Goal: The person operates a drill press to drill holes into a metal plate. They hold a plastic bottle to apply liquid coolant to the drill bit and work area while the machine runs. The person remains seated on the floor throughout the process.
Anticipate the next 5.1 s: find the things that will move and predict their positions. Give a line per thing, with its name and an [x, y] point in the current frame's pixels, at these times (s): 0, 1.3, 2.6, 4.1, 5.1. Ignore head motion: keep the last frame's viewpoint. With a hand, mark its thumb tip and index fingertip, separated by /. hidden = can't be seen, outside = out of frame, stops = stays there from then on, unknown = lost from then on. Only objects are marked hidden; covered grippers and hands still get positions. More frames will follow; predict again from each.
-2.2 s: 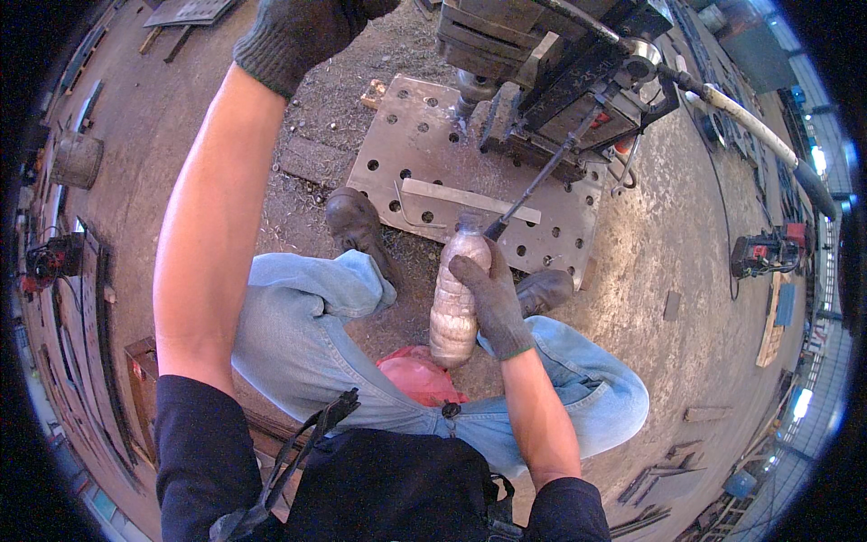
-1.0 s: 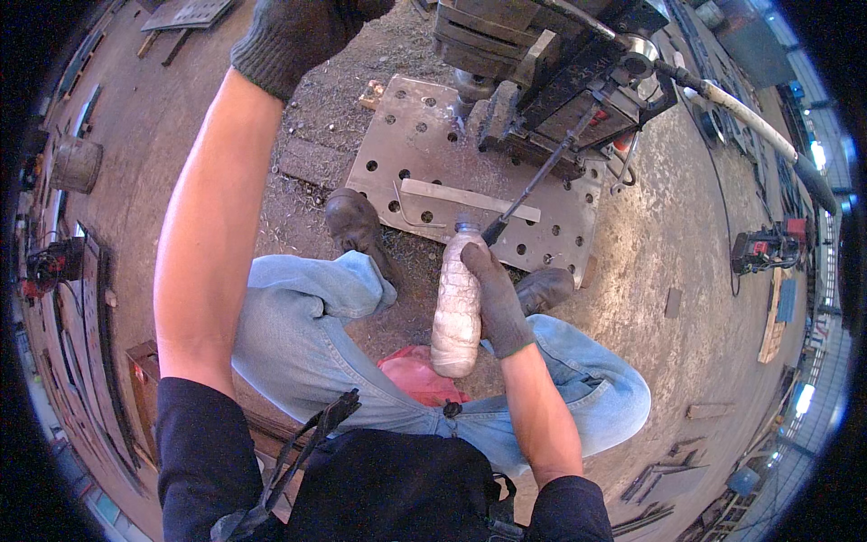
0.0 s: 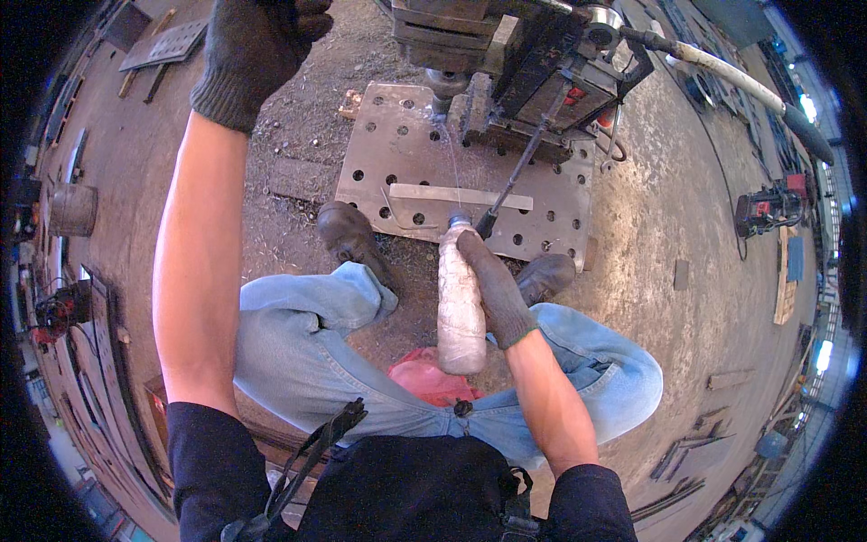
plastic coolant bottle: [461, 297] [450, 286] [448, 290] [449, 283] [452, 298]
three-spoke drill press feed handle: [601, 26] outside outside [605, 32] [603, 31]
right hand: [462, 240]/[447, 248] [457, 247]/[448, 241] [447, 247]/[444, 240] [454, 245]/[458, 231] [458, 243]/[445, 245]

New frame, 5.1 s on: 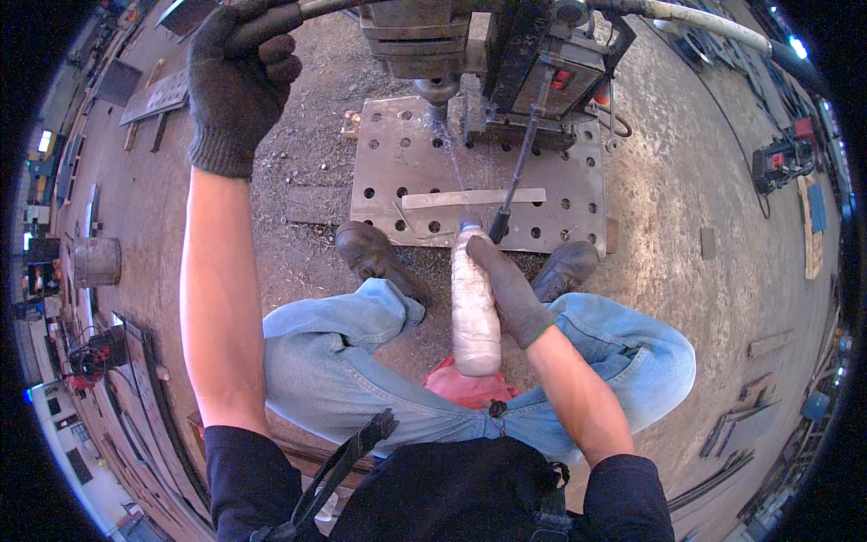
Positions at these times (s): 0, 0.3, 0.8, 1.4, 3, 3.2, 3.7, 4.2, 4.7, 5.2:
plastic coolant bottle: [474, 301] [464, 287] [476, 303] [471, 296] [472, 294] [469, 289] [476, 297] [470, 280] [476, 297] [470, 275]
three-spoke drill press feed handle: [570, 8] [569, 8] [569, 10] [567, 11] [529, 132] [566, 9] outside stops
left hand: [224, 14]/outside [224, 16]/outside [232, 1]/outside [237, 1]/outside outside [236, 1]/outside [236, 17]/outside [243, 16]/outside stops
right hand: [472, 246]/[462, 250] [455, 261]/[464, 239] [470, 250]/[458, 262] [465, 252]/[467, 244] [467, 249]/[469, 244] [462, 250]/[469, 240] [466, 249]/[462, 253] [460, 256]/[476, 230] [467, 248]/[463, 256] [460, 254]/[479, 227]

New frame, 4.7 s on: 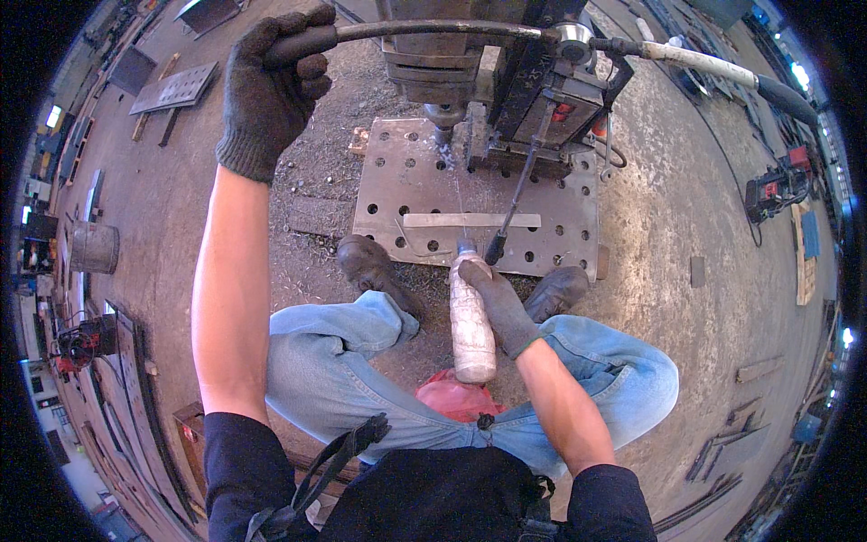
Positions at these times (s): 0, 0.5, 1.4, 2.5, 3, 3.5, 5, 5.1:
plastic coolant bottle: [470, 313] [466, 292] [475, 312] [474, 316] [464, 310] [475, 315] [458, 300] [459, 298]
left hand: [276, 23]/[317, 13] [278, 25]/[323, 14] [275, 26]/[315, 11] [276, 27]/[304, 19] [276, 21]/[320, 15] [271, 17]/[304, 22] [267, 39]/[295, 35] [268, 39]/[296, 34]
right hand: [464, 267]/[459, 274] [458, 271]/[477, 248] [470, 264]/[462, 272] [469, 267]/[459, 274] [459, 276]/[460, 267] [466, 274]/[461, 280] [452, 278]/[449, 260] [444, 282]/[452, 254]

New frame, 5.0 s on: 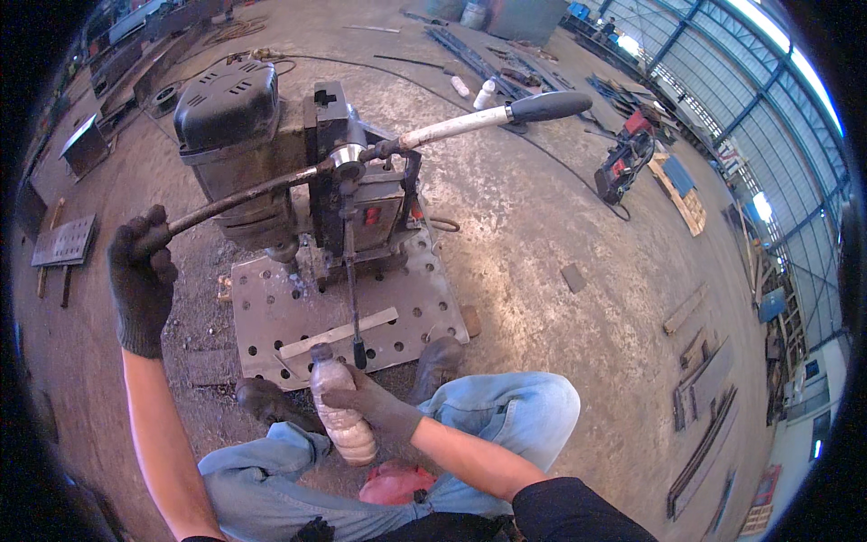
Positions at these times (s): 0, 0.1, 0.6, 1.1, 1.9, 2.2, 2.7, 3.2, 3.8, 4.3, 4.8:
plastic coolant bottle: [340, 408] [341, 406] [339, 401] [344, 399] [354, 419] [342, 398] [354, 419] [344, 400] [353, 415] [349, 403] [347, 405]
right hand: [325, 392]/[321, 378] [321, 398]/[323, 371] [320, 400]/[330, 359] [322, 391]/[333, 356] [326, 388]/[328, 388] [319, 397]/[333, 356] [325, 390]/[323, 388] [320, 398]/[333, 359] [327, 388]/[329, 382] [323, 390]/[328, 365] [325, 389]/[336, 362]

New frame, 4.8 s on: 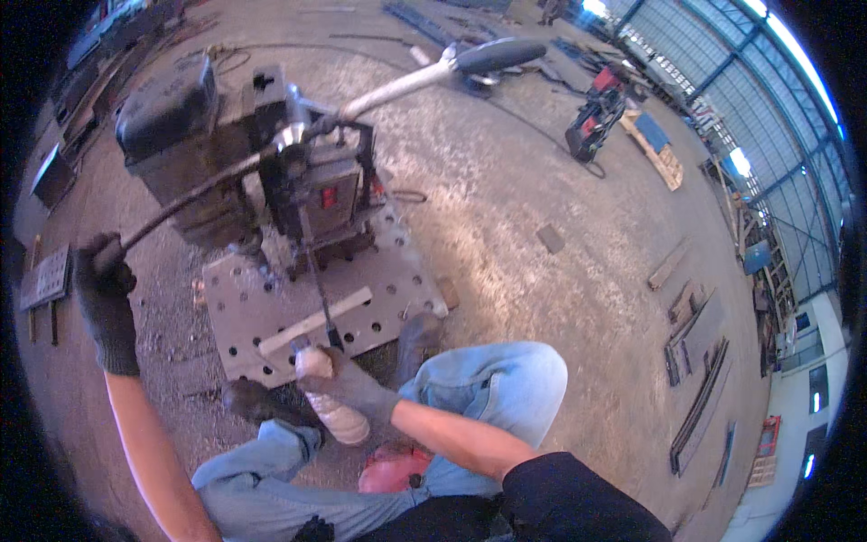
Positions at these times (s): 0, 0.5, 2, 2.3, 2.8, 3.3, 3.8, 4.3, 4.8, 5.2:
plastic coolant bottle: [329, 396] [327, 398] [328, 390] [326, 387] [351, 399] [341, 396] [346, 396] [336, 397] [344, 402] [332, 394]
left hand: [105, 248]/[112, 234] [91, 251]/[112, 237] [95, 250]/[116, 239] [102, 247]/[118, 236] [88, 244]/[117, 226] [90, 242]/[119, 227] [90, 246]/[119, 229] [92, 247]/[121, 235] stops
right hand: [304, 382]/[314, 352] [298, 391]/[306, 354] [302, 382]/[314, 347] [303, 389]/[310, 344] [323, 365]/[326, 371] [320, 369]/[323, 364] [319, 369]/[323, 369] [312, 377]/[318, 362] [313, 375]/[318, 371] [309, 377]/[314, 364]

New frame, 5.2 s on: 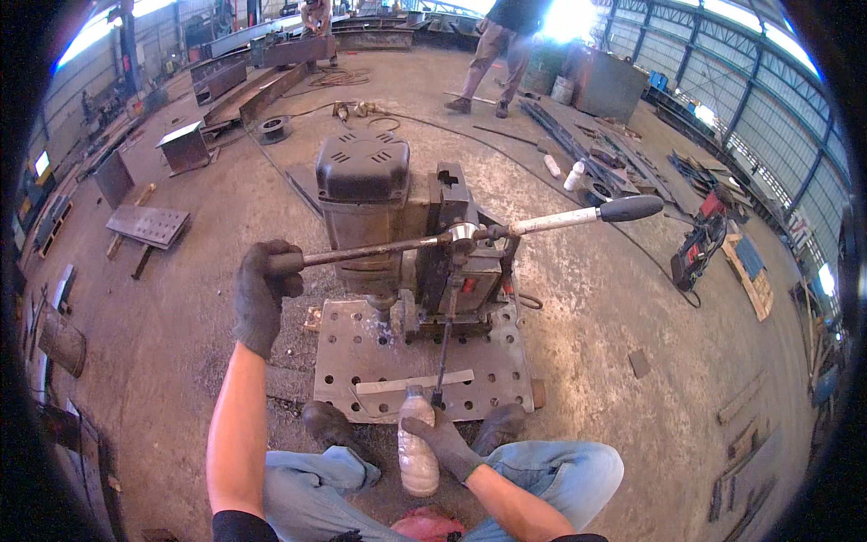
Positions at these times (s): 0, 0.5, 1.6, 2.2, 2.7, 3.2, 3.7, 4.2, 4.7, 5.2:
left hand: [261, 246]/[287, 249] [284, 251]/[288, 250] [268, 246]/[284, 250] [260, 245]/[286, 247] stops

